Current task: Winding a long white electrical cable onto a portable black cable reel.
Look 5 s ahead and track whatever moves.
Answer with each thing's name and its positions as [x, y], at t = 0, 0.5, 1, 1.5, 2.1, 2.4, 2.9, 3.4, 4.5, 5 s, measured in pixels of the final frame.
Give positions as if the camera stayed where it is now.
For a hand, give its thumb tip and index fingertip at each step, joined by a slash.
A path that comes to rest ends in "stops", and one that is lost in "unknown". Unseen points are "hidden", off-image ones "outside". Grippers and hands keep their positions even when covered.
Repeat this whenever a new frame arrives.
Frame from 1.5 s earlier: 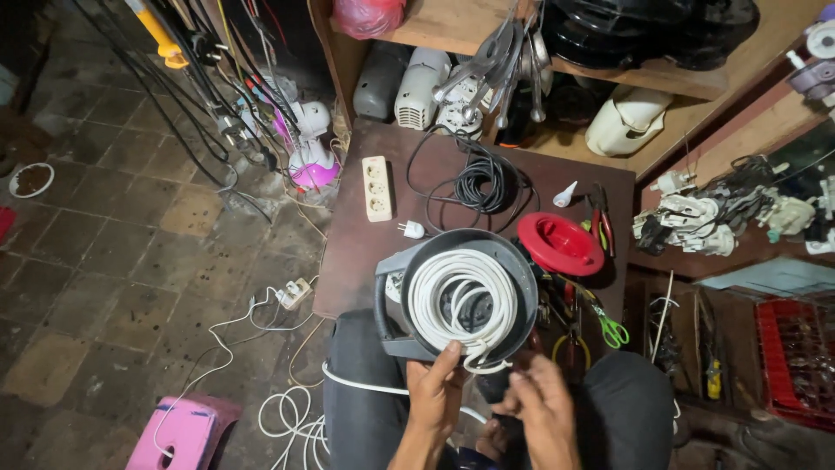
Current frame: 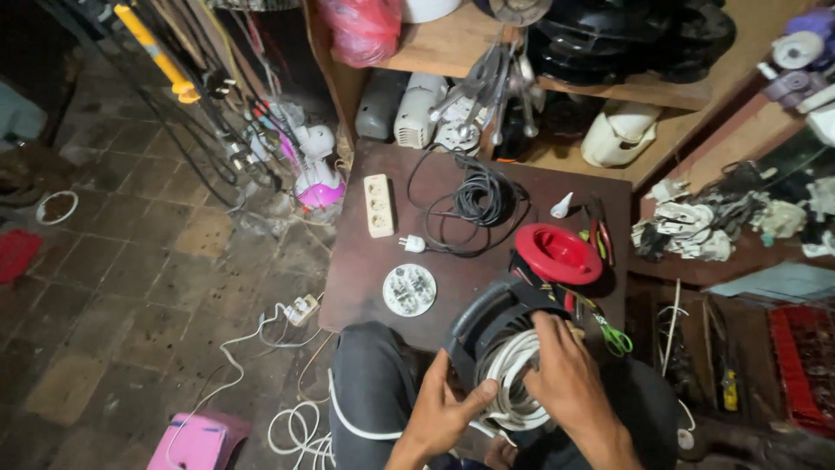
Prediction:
black cable reel housing: [504, 346] [482, 331] [490, 330] [487, 342] [492, 333] [491, 329] [493, 337] [506, 322] [487, 359] [491, 357]
coiled white electrical cable: [521, 379] [507, 367] [510, 357] [505, 366] [533, 332] [532, 328] [531, 341] [551, 330] [518, 373] [529, 379]
left hand: [494, 387]/[485, 344] [474, 363]/[462, 334] [475, 360]/[467, 330] [472, 368]/[463, 342] [476, 354]/[465, 333] [477, 351]/[465, 334] [479, 362]/[463, 332] [436, 366]/[425, 371] [471, 413]/[472, 381] [468, 410]/[469, 370]
right hand: [534, 369]/[533, 321] [537, 355]/[533, 329] [527, 345]/[525, 314] [520, 356]/[507, 328] [553, 337]/[552, 322] [551, 331]/[561, 310] [547, 347]/[546, 332] [550, 338]/[555, 323] [538, 357]/[548, 317] [548, 357]/[539, 362]

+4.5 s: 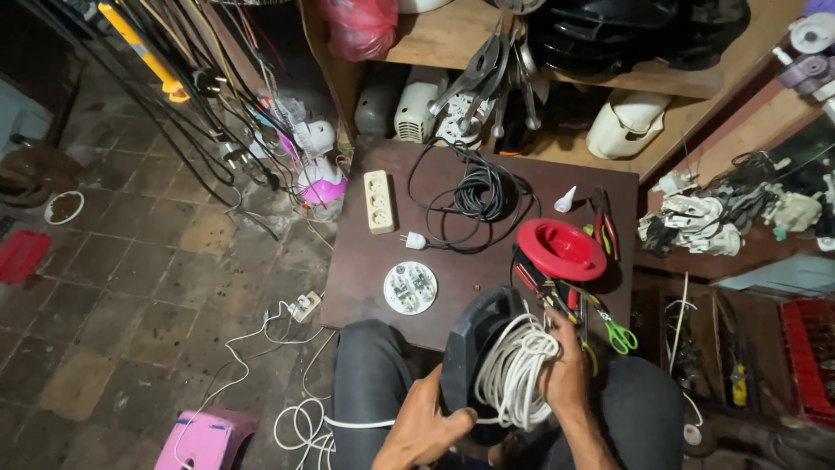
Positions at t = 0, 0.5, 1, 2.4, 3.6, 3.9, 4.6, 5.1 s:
black cable reel housing: [481, 359] [486, 356] [491, 348] [532, 338] [467, 357] [476, 361] [511, 347] [491, 367]
coiled white electrical cable: [517, 371] [528, 376] [545, 372] [573, 342] [503, 374] [572, 353] [549, 345] [524, 353]
left hand: [465, 414]/[467, 382] [463, 411]/[465, 369] [466, 410]/[453, 351] [460, 411]/[476, 390] [462, 385]/[446, 374] [456, 383]/[443, 366] [462, 381]/[425, 402] [475, 381]/[425, 336]
right hand: [537, 355]/[546, 314] [548, 354]/[539, 358] [531, 390]/[524, 391] [518, 410]/[514, 403] [515, 350]/[511, 319] [534, 353]/[533, 333] [569, 338]/[559, 331] [552, 345]/[549, 334]

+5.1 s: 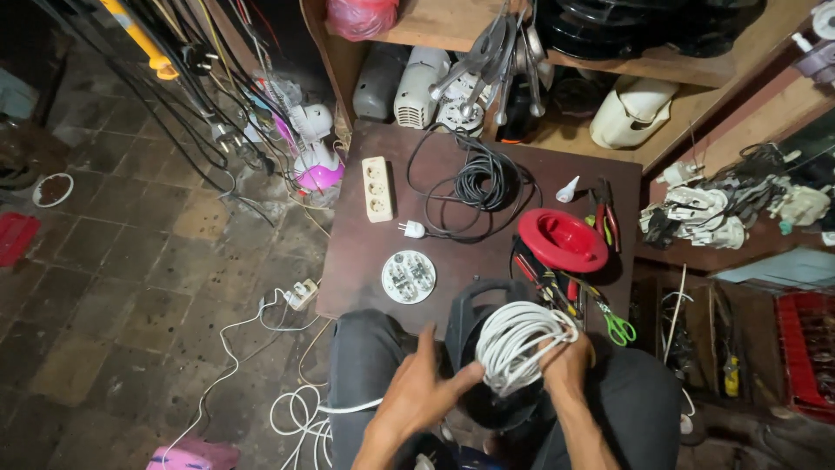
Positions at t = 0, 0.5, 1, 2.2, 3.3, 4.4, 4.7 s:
black cable reel housing: [493, 359] [469, 329] [477, 324] [472, 322] [467, 318] [481, 328] [476, 324]
coiled white electrical cable: [523, 345] [506, 346] [501, 326] [521, 318] [511, 317] [531, 315] [488, 329]
left hand: [477, 372]/[426, 326] [450, 342]/[446, 331] [439, 337]/[439, 321] [454, 345]/[441, 321] [464, 351]/[438, 322] [458, 345]/[455, 330] [465, 354]/[452, 320]
right hand: [551, 337]/[548, 326] [532, 347]/[535, 315] [506, 341]/[507, 335] [535, 332]/[536, 322] [509, 339]/[519, 317] [554, 327]/[548, 331] [494, 339]/[527, 309]

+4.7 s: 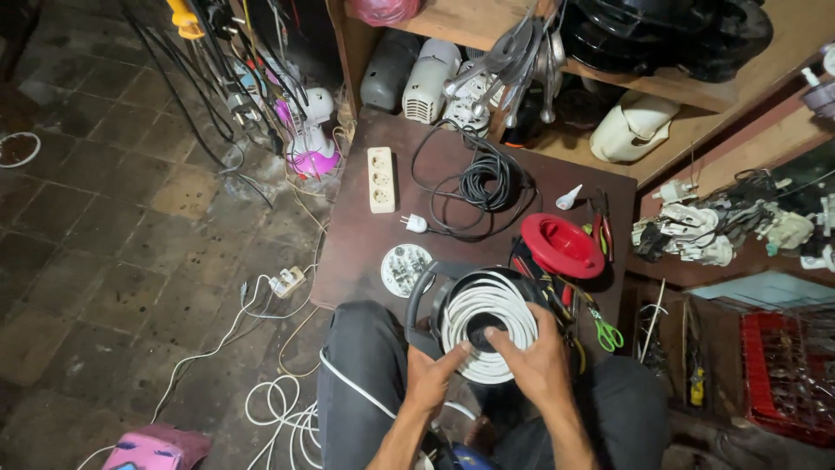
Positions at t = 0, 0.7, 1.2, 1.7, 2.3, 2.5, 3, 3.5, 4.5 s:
black cable reel housing: [476, 320] [482, 316] [493, 322] [501, 313] [475, 322] [478, 316] [481, 322] [495, 311] [508, 337]
coiled white electrical cable: [488, 326] [530, 310] [530, 312] [537, 308] [515, 317] [521, 323] [520, 319] [524, 330] [513, 352]
left hand: [464, 349]/[452, 315] [459, 336]/[449, 318] [483, 351]/[451, 326] [452, 389]/[438, 396] [467, 359]/[453, 315] [479, 358]/[456, 314] [479, 367]/[460, 319] [489, 362]/[475, 323] [473, 346]/[474, 338]
right hand: [494, 336]/[526, 309] [553, 315]/[548, 311] [552, 313]/[553, 302] [558, 319]/[555, 309] [520, 341]/[539, 315] [532, 333]/[561, 295] [546, 325]/[553, 295] [554, 333]/[553, 309] [550, 327]/[545, 288]

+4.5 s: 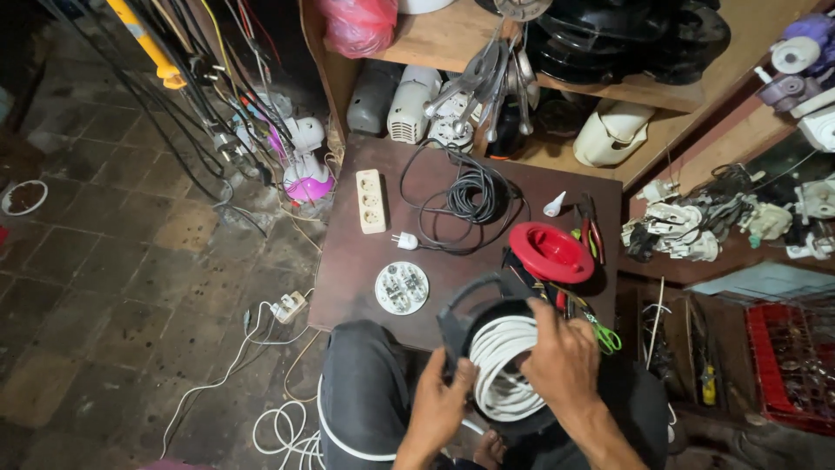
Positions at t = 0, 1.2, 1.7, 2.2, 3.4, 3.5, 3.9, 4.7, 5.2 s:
black cable reel housing: [502, 352] [525, 334] [476, 360] [470, 326] [427, 384] [417, 372] [396, 369] [433, 357] [445, 366]
coiled white electrical cable: [509, 367] [534, 331] [483, 358] [481, 340] [444, 380] [432, 364] [410, 360] [438, 352] [449, 358]
left hand: [468, 364]/[469, 355] [379, 398]/[375, 419] [434, 346]/[414, 317] [426, 343]/[450, 330] [421, 355]/[422, 313] [411, 339]/[408, 305] [395, 326]/[402, 309] [413, 283]/[411, 300] [427, 286]/[419, 300]
right hand: [544, 339]/[535, 300] [553, 327]/[553, 329] [498, 349]/[495, 337] [493, 335]/[512, 319] [499, 366]/[484, 313] [478, 376]/[471, 337] [465, 410]/[457, 404] [508, 385]/[519, 366] [490, 376]/[487, 343]

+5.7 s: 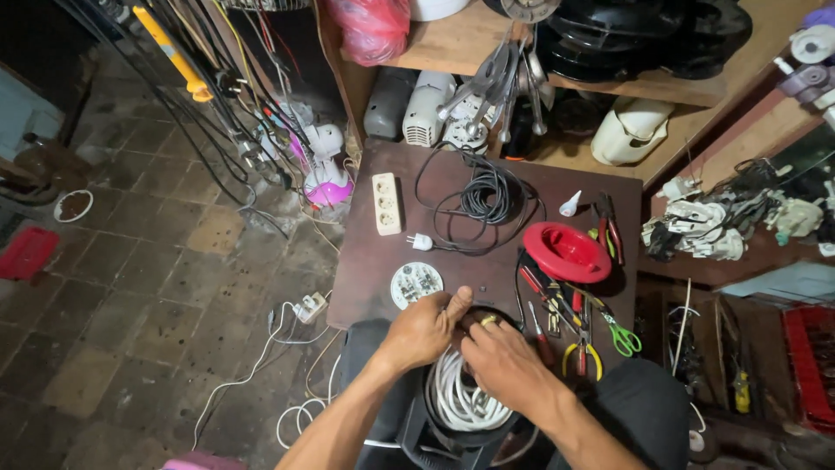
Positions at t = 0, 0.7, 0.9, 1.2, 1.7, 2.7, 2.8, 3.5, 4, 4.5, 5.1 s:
black cable reel housing: [465, 384] [464, 382] [463, 400] [456, 410] [464, 389] [489, 334] [491, 334] [495, 325] stops
coiled white electrical cable: [467, 385] [486, 355] [470, 379] [461, 409] [471, 405] [538, 317] [538, 316] [462, 302] [452, 301] [464, 307] [467, 309]
left hand: [467, 291]/[455, 325] [436, 291]/[439, 318] [444, 305]/[456, 323] [439, 312]/[449, 346] [482, 311]/[476, 324] [512, 276]/[499, 282] [510, 267]/[498, 277] [440, 306]/[448, 299] [436, 304]/[443, 296] [449, 307]/[456, 302] [412, 270]/[462, 283]
right hand: [473, 359]/[475, 357] [519, 347]/[518, 314] [482, 357]/[483, 321] [472, 389]/[461, 358] [502, 393]/[471, 374] [566, 315]/[561, 310] [564, 313]/[556, 304] [504, 346]/[511, 316] [486, 375]/[493, 371] [490, 355]/[497, 341] [504, 364]/[493, 360]

